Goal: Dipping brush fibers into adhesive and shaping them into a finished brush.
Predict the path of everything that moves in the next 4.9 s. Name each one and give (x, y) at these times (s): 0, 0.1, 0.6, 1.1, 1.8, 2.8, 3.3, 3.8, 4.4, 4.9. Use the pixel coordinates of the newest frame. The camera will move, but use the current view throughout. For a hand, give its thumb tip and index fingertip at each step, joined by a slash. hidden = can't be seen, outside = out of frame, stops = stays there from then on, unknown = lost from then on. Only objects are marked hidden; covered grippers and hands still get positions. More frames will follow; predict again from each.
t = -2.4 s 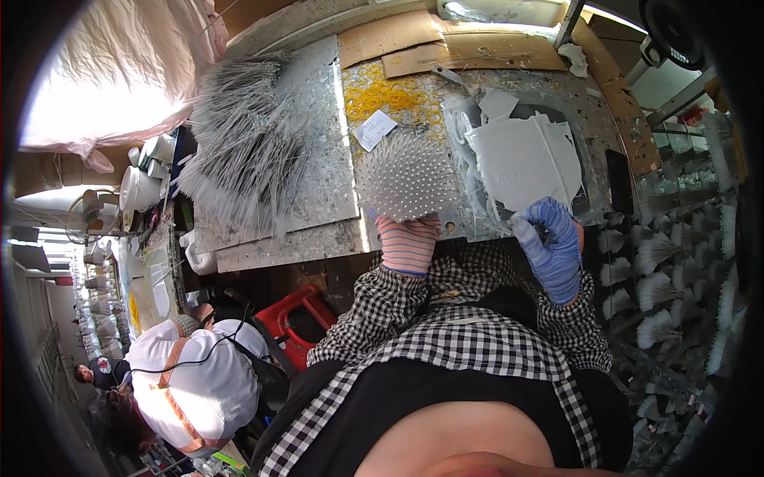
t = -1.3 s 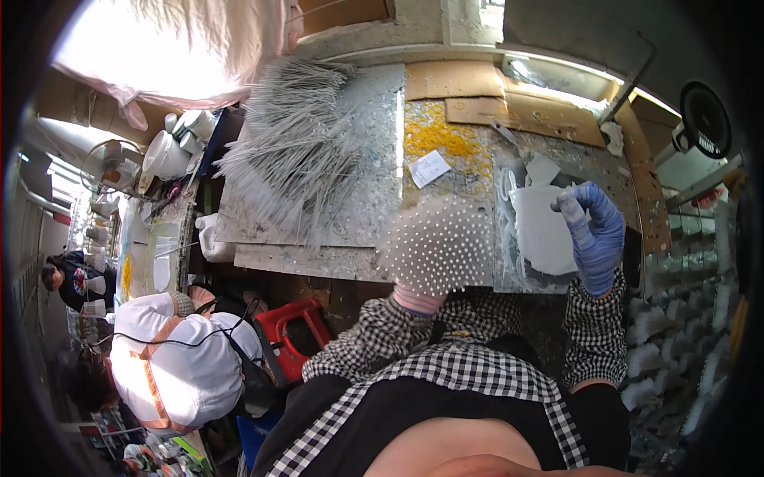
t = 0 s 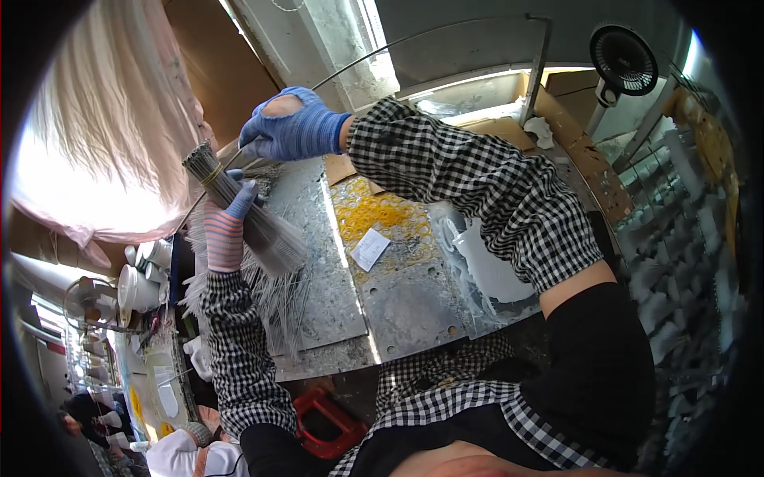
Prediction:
rubber-banded bundle of thin wire brushes: (247, 215) (277, 182) (447, 56) (462, 70) (462, 80) stops
bundle of thin wire brushes: hidden hidden hidden hidden hidden hidden hidden hidden (301, 331) (317, 336)
large grey sheet: (466, 42) (466, 42) (466, 42) (466, 42) (432, 48) (440, 44) hidden hidden hidden hidden
left hand: (249, 185)/(239, 174) (285, 158)/(275, 145) (412, 162)/(396, 129) (370, 314)/(359, 295) (358, 339)/(349, 325) (364, 339)/(353, 324) (302, 288)/(268, 259) (259, 277)/(229, 252) (319, 313)/(299, 289) (337, 325)/(313, 305)
right hand: (250, 155)/(250, 138) (255, 149)/(255, 113) (427, 12)/outside (440, 35)/(446, 21) (432, 53)/(440, 61) (406, 69)/(410, 67) (297, 250)/(290, 244) (292, 291)/(275, 283) (346, 325)/(337, 322) (300, 312)/(291, 318)

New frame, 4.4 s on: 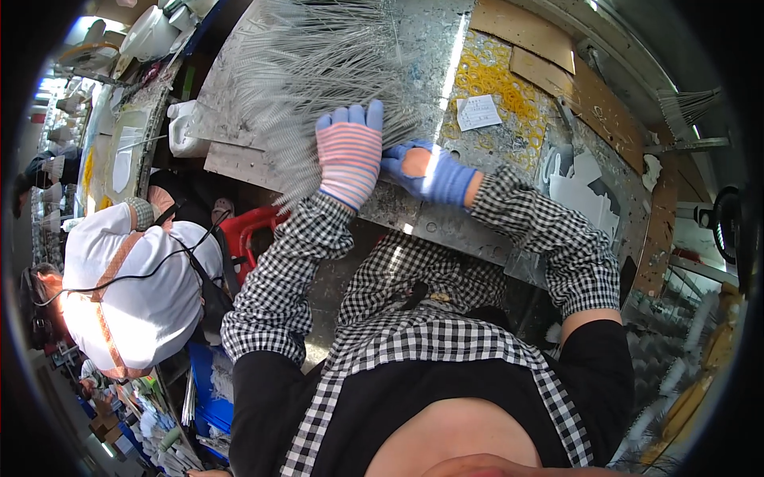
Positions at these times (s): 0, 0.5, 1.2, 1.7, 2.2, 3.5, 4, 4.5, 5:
bundle of thin wire brushes: (334, 149) (346, 164) (349, 179) (350, 184) (355, 194) (417, 245) (458, 181) (467, 196) (453, 165)
left hand: (370, 141)/(369, 101) (376, 165)/(368, 128) (376, 184)/(372, 138) (373, 177)/(365, 141) (374, 191)/(370, 158) (443, 249)/(444, 201) (485, 185)/(490, 146) (502, 188)/(509, 153) (490, 191)/(479, 145)
right hand: (391, 173)/(381, 163) (352, 127)/(334, 128) (351, 98)/(331, 91) (345, 129)/(329, 132) (348, 116)/(343, 110) (617, 68)/(606, 64) (521, 253)/(514, 236) (440, 215)/(418, 134) (444, 228)/(486, 155)

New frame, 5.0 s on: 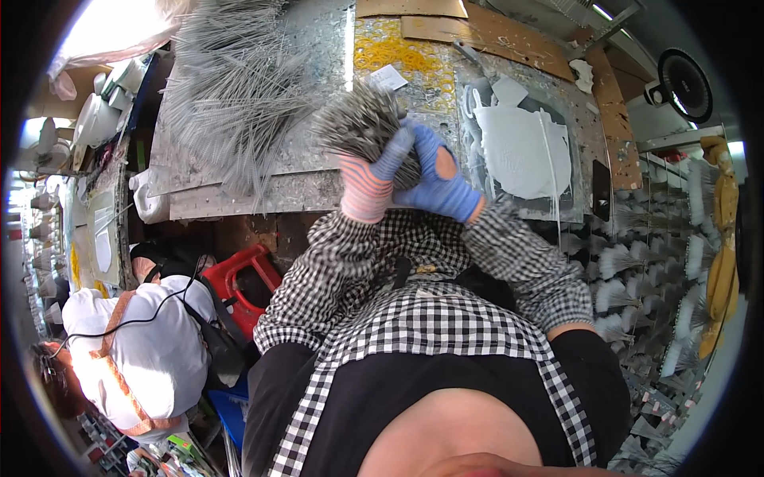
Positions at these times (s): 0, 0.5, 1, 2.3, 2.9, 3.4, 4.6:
bundle of thin wire brushes: (368, 134) (398, 173) (411, 196) (402, 199) (255, 195) (404, 197) (380, 197)
left hand: (407, 141)/(384, 107) (395, 168)/(402, 153) (408, 219)/(414, 189) (420, 247)/(416, 240) (313, 243)/(309, 236) (429, 262)/(425, 240) (377, 152)/(366, 125)
right hand: (385, 194)/(395, 114) (400, 199)/(411, 161) (405, 250)/(411, 202) (423, 247)/(423, 223) (505, 217)/(500, 209) (407, 252)/(410, 221) (433, 230)/(431, 194)

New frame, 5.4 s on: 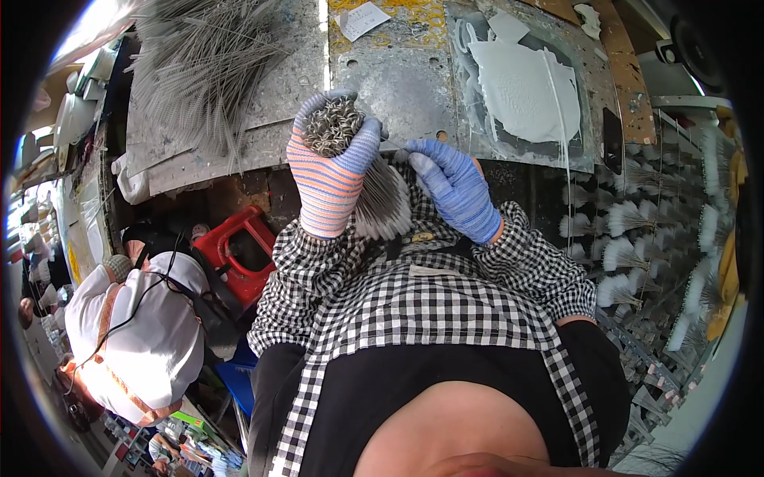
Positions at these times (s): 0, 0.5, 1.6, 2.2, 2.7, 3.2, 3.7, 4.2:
bundle of thin wire brushes: (358, 167) (380, 171) (402, 63) (432, 61) (411, 121) (362, 58) (406, 144) (429, 184)
left hand: (370, 123)/(350, 95) (405, 128)/(387, 85) (445, 65)/(427, 32) (465, 81)/(444, 40) (428, 90)/(432, 52) (411, 59)/(406, 34) (397, 162)/(400, 90) (420, 200)/(422, 162)

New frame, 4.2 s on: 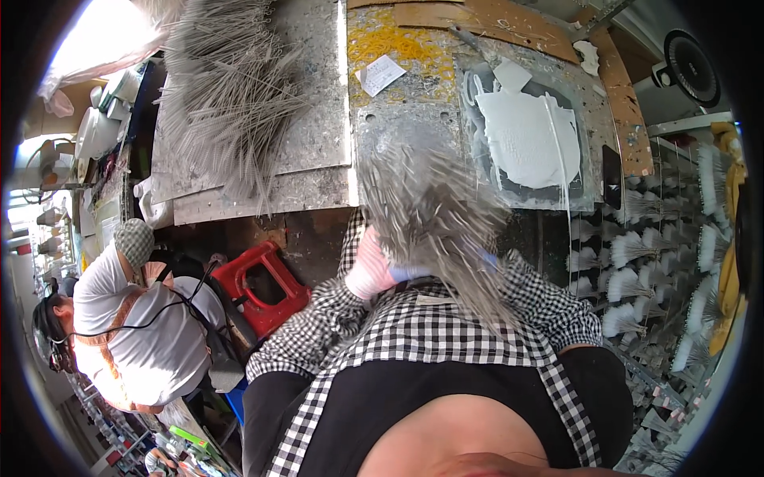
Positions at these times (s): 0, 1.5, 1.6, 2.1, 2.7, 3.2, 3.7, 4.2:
bundle of thin wire brushes: (432, 227) (399, 236) (398, 239) (414, 151) (424, 102) (420, 156) (377, 82) (403, 133)
left hand: (423, 241)/(426, 207) (437, 301)/(436, 239) (404, 243)/(405, 179) (460, 153)/(435, 88) (443, 114)/(435, 91) (434, 119)/(445, 82) (405, 51)/(388, 46) (440, 82)/(424, 21)
right hand: (409, 260)/(406, 207) (419, 296)/(411, 259) (418, 300)/(410, 261) (401, 196)/(418, 143) (383, 15)/outside (313, 156)/(268, 110) (389, 166)/(367, 88) (395, 191)/(378, 136)

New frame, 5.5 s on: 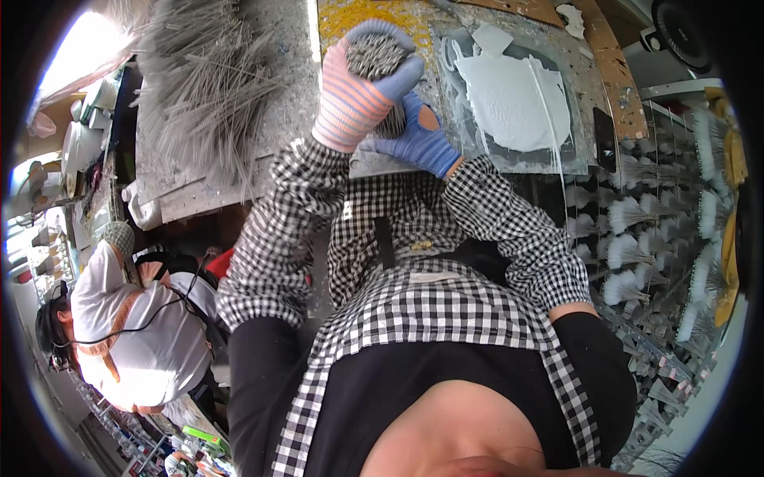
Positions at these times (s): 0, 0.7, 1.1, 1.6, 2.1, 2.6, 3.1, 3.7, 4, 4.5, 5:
bundle of thin wire brushes: (382, 83) hidden hidden hidden (518, 96) (505, 105) (507, 105) (506, 112) (513, 110) (529, 104) (356, 104)
left hand: (425, 71)/(415, 52) (441, 78)/(459, 56) (448, 80)/(451, 61) (443, 77)/(461, 68) (577, 78)/(575, 71) (559, 91)/(561, 81) (562, 96)/(567, 80) (557, 94)/(563, 86) (574, 99)/(588, 90) (535, 112)/(544, 62) (381, 119)/(386, 99)
right hand: (365, 149)/(382, 93) (365, 114)/(368, 72) (364, 116)/(367, 75) (358, 115)/(362, 92) (501, 87)/(516, 65) (488, 101)/(503, 73) (485, 105)/(504, 73) (479, 109)/(509, 79) (486, 110)/(517, 83) (466, 103)/(462, 76) (388, 22)/(389, 17)

